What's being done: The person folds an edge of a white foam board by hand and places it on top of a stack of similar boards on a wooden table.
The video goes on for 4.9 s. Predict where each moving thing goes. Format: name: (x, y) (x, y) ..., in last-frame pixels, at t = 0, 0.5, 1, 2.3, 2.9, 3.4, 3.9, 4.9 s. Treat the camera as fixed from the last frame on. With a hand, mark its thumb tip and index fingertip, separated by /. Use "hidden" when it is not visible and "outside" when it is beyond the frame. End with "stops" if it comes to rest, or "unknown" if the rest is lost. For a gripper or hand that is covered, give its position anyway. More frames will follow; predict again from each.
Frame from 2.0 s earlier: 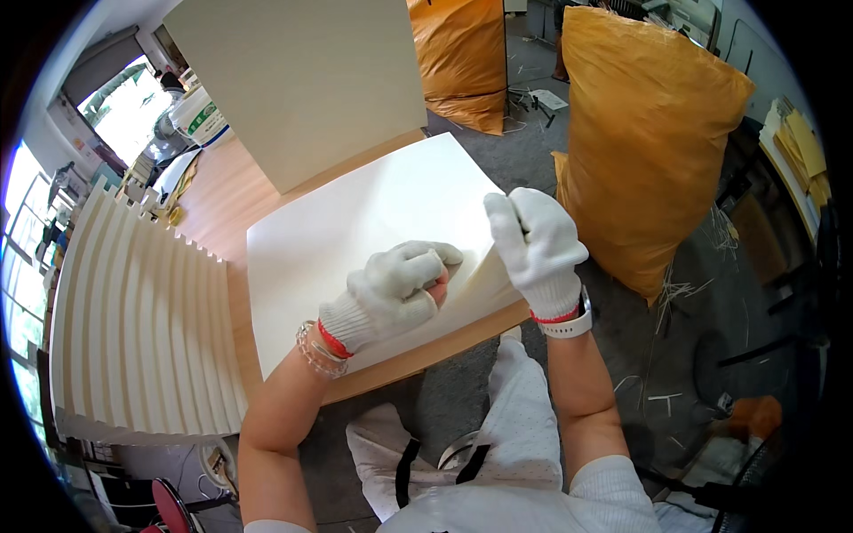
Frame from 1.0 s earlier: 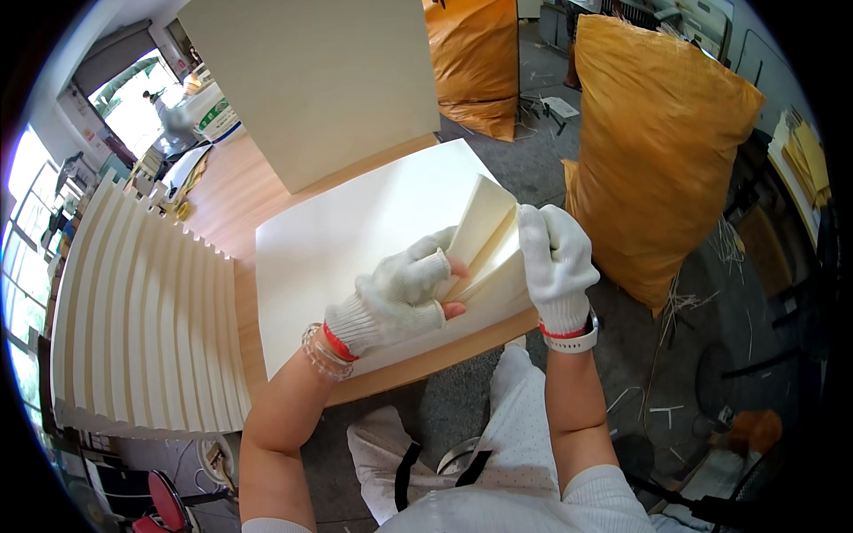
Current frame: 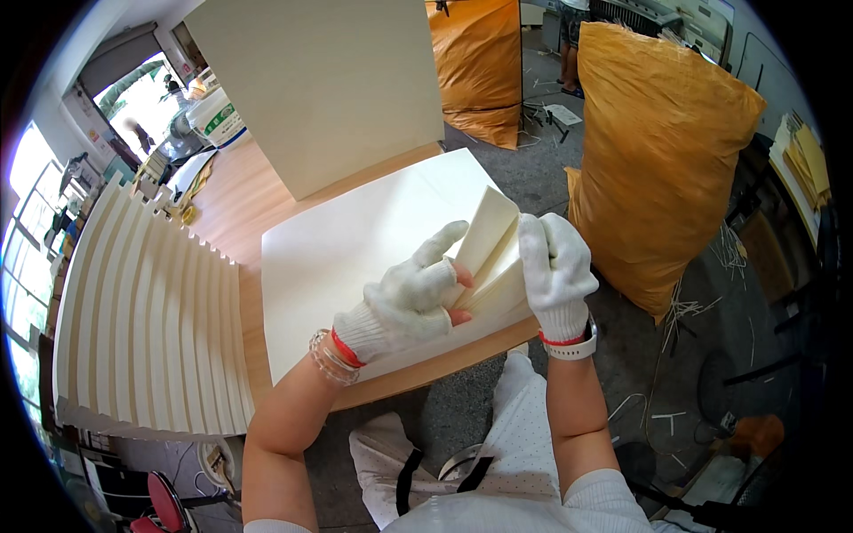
right hand: (522, 232)/(525, 230) (521, 242)/(523, 218) (520, 235)/(524, 226) (524, 230)/(528, 239) (523, 225)/(532, 244) stops

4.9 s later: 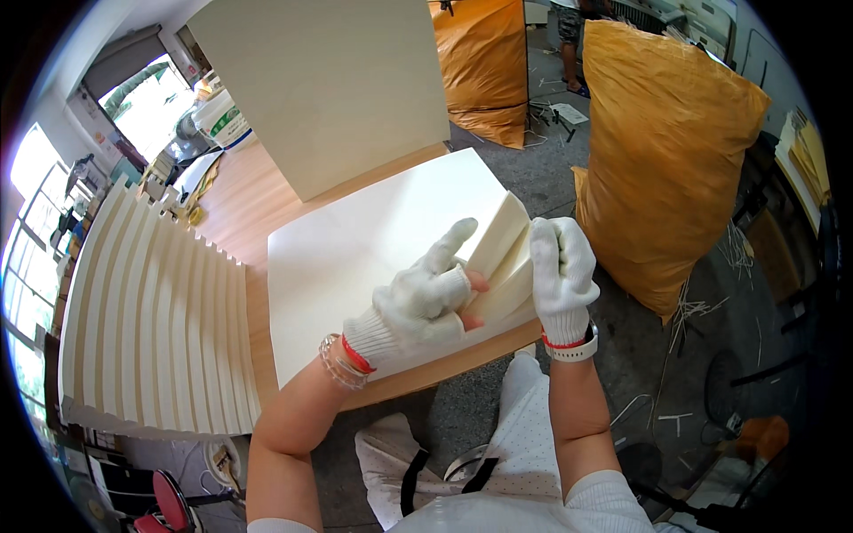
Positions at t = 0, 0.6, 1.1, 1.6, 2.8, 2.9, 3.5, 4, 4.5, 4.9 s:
left hand: (462, 324)/(476, 290) (460, 313)/(474, 293) (462, 314)/(475, 294) (452, 307)/(475, 293) (460, 316)/(477, 292) (462, 318)/(476, 292) (463, 328)/(479, 295) (461, 323)/(480, 291) (465, 318)/(484, 286) (476, 289)/(487, 253)
right hand: (534, 226)/(540, 246) (534, 225)/(540, 248) (535, 225)/(539, 246) (533, 227)/(538, 244) (534, 227)/(539, 241) (533, 227)/(538, 241) (536, 228)/(538, 241) (535, 227)/(537, 240) (547, 236)/(552, 241) (490, 296)/(483, 281)

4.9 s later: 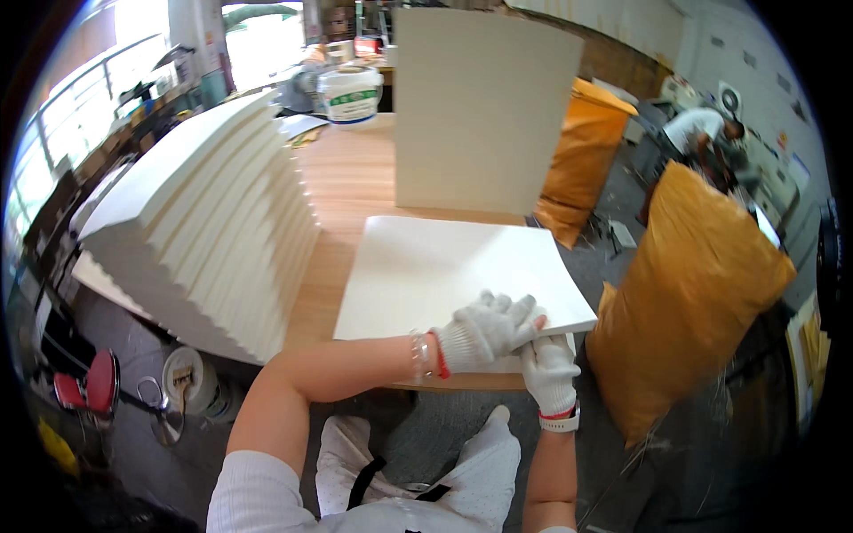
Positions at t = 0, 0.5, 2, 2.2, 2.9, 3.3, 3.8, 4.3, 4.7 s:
white foam board (sheaf of white sheets): (456, 276) (377, 158) (179, 155) (172, 159) (164, 162) (178, 134) stops
white foam board (sheaf of white sheets): hidden (467, 281) (467, 281) (467, 281) (467, 281) (467, 281) (456, 281) (450, 285) (450, 286)
left hand: (519, 332)/(541, 309) (344, 176)/(320, 124) (103, 217)/(106, 200) (104, 218)/(110, 198) (96, 225)/(93, 212) (211, 346)/(203, 335) (501, 337)/(503, 333) (499, 350)/(493, 335) (505, 351)/(522, 320)
right hand: (524, 342)/(524, 330) (355, 361)/(354, 330) (170, 163)/(216, 144) (162, 206)/(198, 167) (164, 216)/(171, 180) (523, 330)/(526, 319) (549, 323)/(567, 337) (565, 319)/(570, 301) (564, 320)/(573, 307)

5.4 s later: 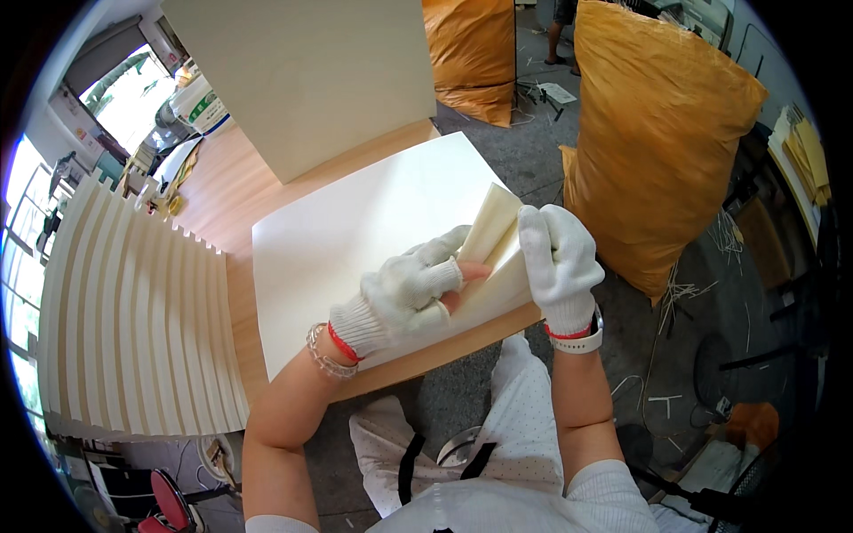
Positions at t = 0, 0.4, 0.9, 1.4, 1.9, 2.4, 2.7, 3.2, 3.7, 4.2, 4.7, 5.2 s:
left hand: (442, 303)/(474, 271) (450, 307)/(473, 270) (452, 300)/(474, 265) (450, 294)/(476, 264) (450, 298)/(475, 272) (457, 302)/(477, 271) (456, 302)/(473, 272) (462, 312)/(467, 279) (446, 294)/(472, 281) (456, 304)/(470, 282) (453, 298)/(472, 276) (457, 295)/(467, 277)

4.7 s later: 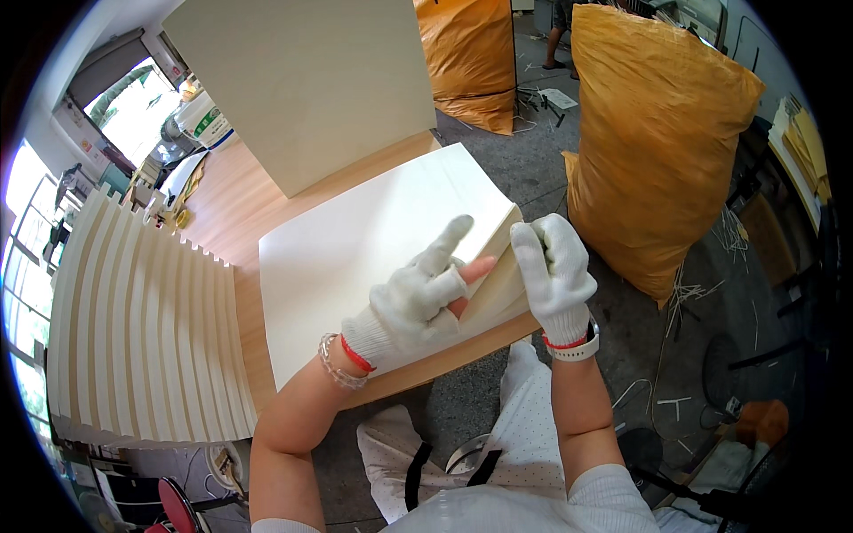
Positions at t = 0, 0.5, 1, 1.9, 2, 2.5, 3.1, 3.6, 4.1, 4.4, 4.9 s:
left hand: (455, 307)/(473, 285) (458, 304)/(467, 286) (461, 309)/(470, 284) (455, 305)/(476, 287) (459, 311)/(471, 289) (458, 308)/(478, 283) (445, 302)/(478, 286) (455, 306)/(475, 287) (458, 315)/(461, 303) (453, 306)/(474, 288) (449, 306)/(478, 287)

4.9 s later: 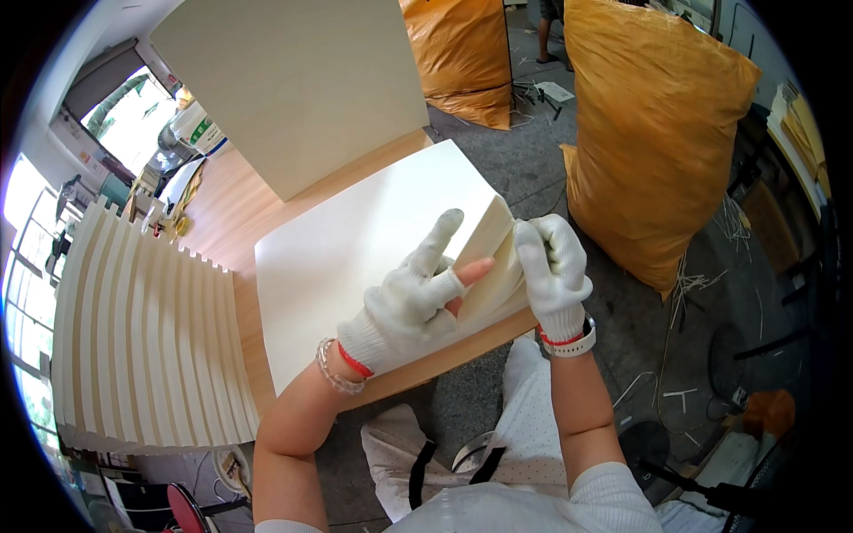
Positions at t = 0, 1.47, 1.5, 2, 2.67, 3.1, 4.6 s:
white foam board (sheaf of white sheets): (380, 248) (174, 205) (158, 210) (86, 246) hidden (25, 295) (58, 370)
left hand: (445, 305)/(473, 285) (230, 262)/(159, 217) (201, 269)/(135, 234) (93, 257)/(59, 240) unknown
right hand: (516, 229)/(524, 243) (333, 377)/(315, 359) (325, 381)/(308, 363) (327, 385)/(299, 356) (143, 181)/(114, 177) (50, 274)/(52, 251) (72, 387)/(62, 335)

